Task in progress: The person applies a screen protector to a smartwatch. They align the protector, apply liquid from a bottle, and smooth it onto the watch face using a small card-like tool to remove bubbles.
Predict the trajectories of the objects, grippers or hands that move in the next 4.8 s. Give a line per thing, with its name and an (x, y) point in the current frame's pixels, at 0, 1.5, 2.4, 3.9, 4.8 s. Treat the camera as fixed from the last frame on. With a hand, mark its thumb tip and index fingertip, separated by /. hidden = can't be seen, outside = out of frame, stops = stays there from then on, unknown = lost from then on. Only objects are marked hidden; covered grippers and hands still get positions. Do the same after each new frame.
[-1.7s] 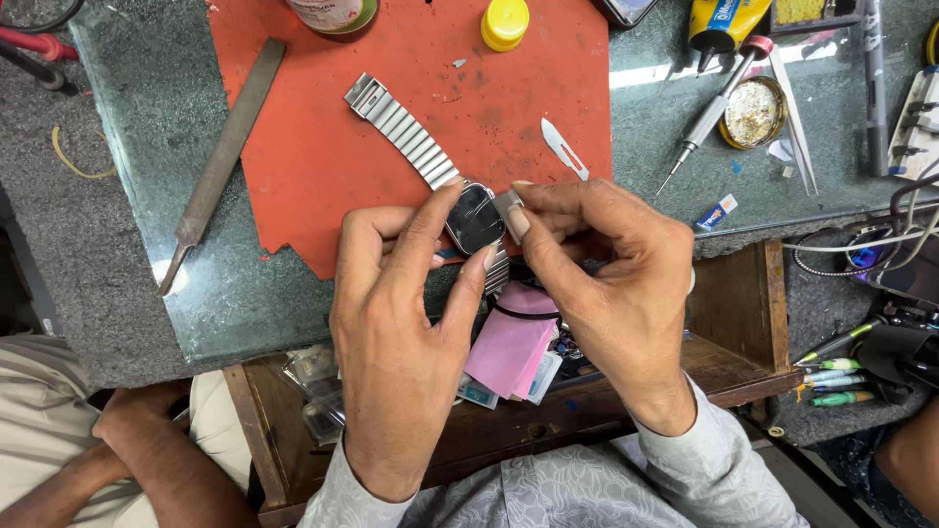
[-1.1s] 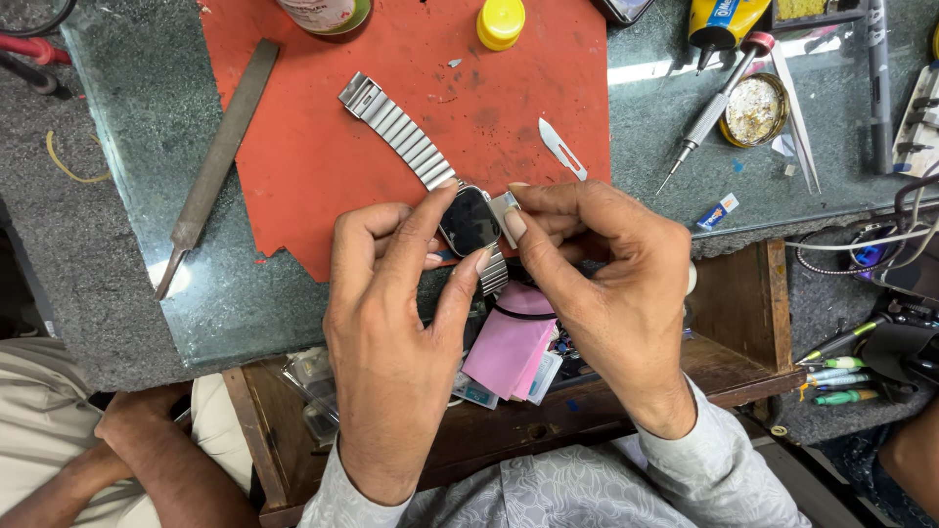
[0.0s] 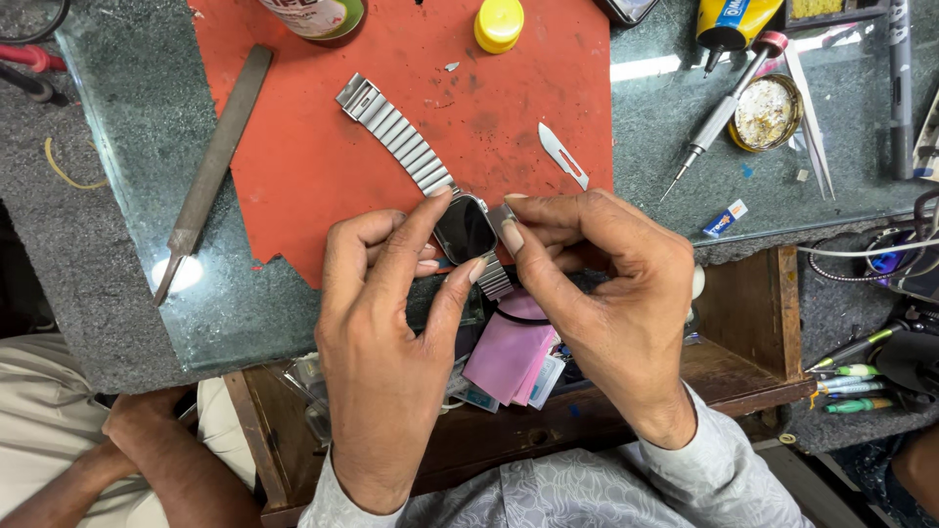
silver smartwatch with metal band: (464, 230) (449, 233) (453, 231) (426, 264) (441, 213)
thin rectangular razor blade: (500, 221) (480, 227) (492, 221) hidden (547, 162)
left hand: (479, 269)/(443, 194) (475, 273)/(431, 202) (477, 270)/(432, 202) (430, 319)/(433, 227) (471, 265)/(426, 173)
right hand: (513, 234)/(519, 206) (496, 239)/(497, 214) (503, 233)/(508, 208) (481, 308)/(489, 274) (541, 220)/(503, 137)

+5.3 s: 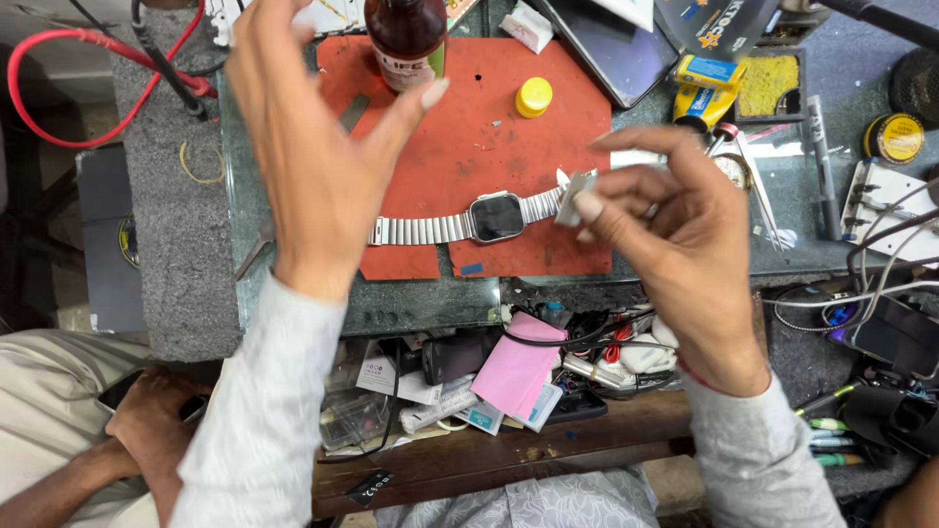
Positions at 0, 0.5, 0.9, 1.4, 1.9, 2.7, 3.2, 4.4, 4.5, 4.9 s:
thin rectangular razor blade: (575, 198) (555, 197) (545, 207) (544, 212) (543, 210) (535, 199) (538, 194) (561, 197) (554, 193) (545, 191)
brown bottle with label: (406, 41) (455, 112) (455, 125) (460, 125) (412, 74) (424, 91) stops
left hand: (431, 98)/outside (437, 135)/(470, 69) (477, 137)/(497, 104) (475, 144)/(501, 110) (462, 106)/(407, 46) (509, 250)/(491, 189) stops
right hand: (589, 201)/(598, 148) (580, 190)/(570, 167) (569, 197)/(562, 182) (571, 201)/(561, 186) (563, 205)/(553, 181) (551, 196)/(551, 178) (552, 191)/(556, 173) (574, 190)/(567, 171) (566, 183)/(563, 165) (557, 182)/(558, 158)

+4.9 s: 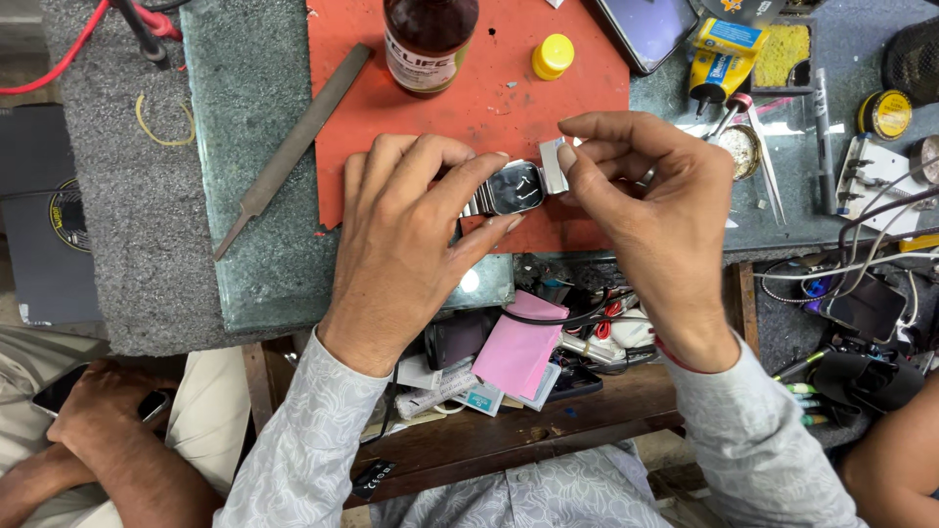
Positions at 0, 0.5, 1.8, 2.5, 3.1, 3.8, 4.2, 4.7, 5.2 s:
thin rectangular razor blade: (555, 166) (556, 183) (556, 189) (554, 189) (551, 183) (548, 186) stops
right hand: (570, 156)/(570, 130) (567, 177)/(563, 151) (569, 189)/(565, 156) (565, 190)/(564, 164) (555, 206)/(555, 158) (556, 205)/(560, 161) (553, 207)/(558, 163) stops

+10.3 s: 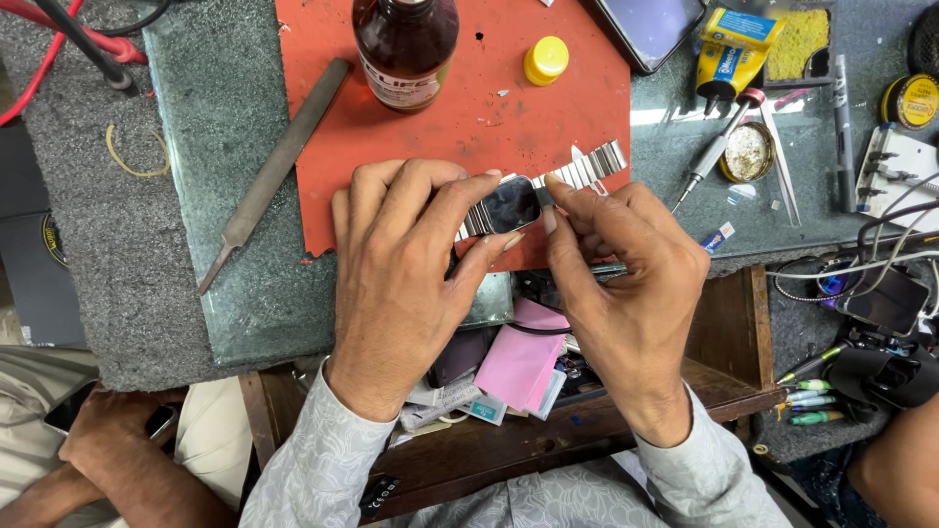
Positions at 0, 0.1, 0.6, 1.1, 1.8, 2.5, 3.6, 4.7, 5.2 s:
thin rectangular razor blade: (544, 198) (545, 198) (547, 198) (547, 198) (550, 199) (554, 201) (555, 202) (534, 220) (531, 221)
right hand: (554, 219)/(560, 177) (558, 217)/(559, 175) (558, 219)/(559, 175) (558, 219)/(560, 175) (560, 220)/(564, 179) (562, 217)/(567, 181) (565, 219)/(577, 175) (589, 229)/(547, 216) (585, 231)/(543, 219)

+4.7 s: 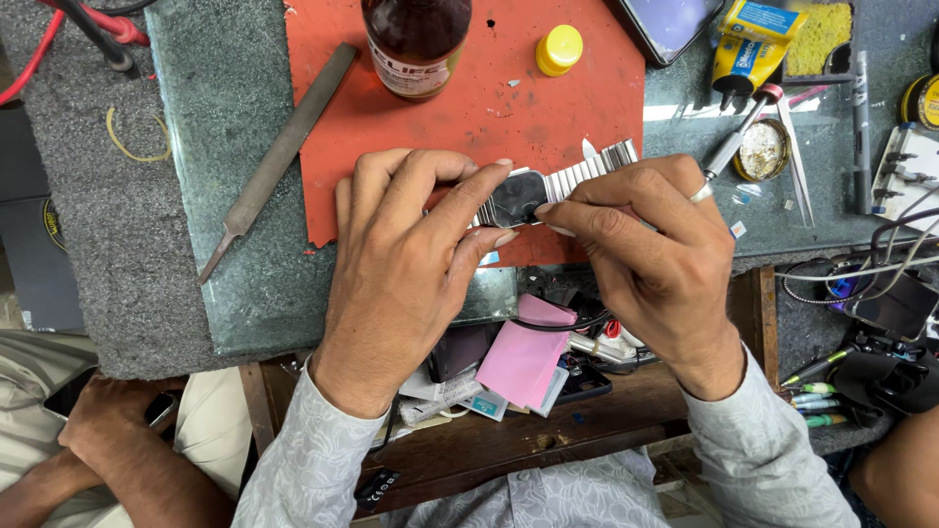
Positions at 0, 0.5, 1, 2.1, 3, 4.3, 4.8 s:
thin rectangular razor blade: (538, 214) (535, 215) (527, 217) (525, 222) (527, 229) hidden (562, 199)
left hand: (507, 243)/(504, 169) (506, 243)/(504, 169) (502, 242)/(503, 169) (499, 245)/(502, 168) (500, 245)/(502, 169) (504, 245)/(498, 172) (523, 254)/(495, 199)
right hand: (594, 224)/(552, 210) (590, 226)/(548, 212) (582, 234)/(538, 218) (554, 230)/(534, 222) (543, 244)/(533, 222) (596, 212)/(598, 192) (573, 210)/(582, 191)

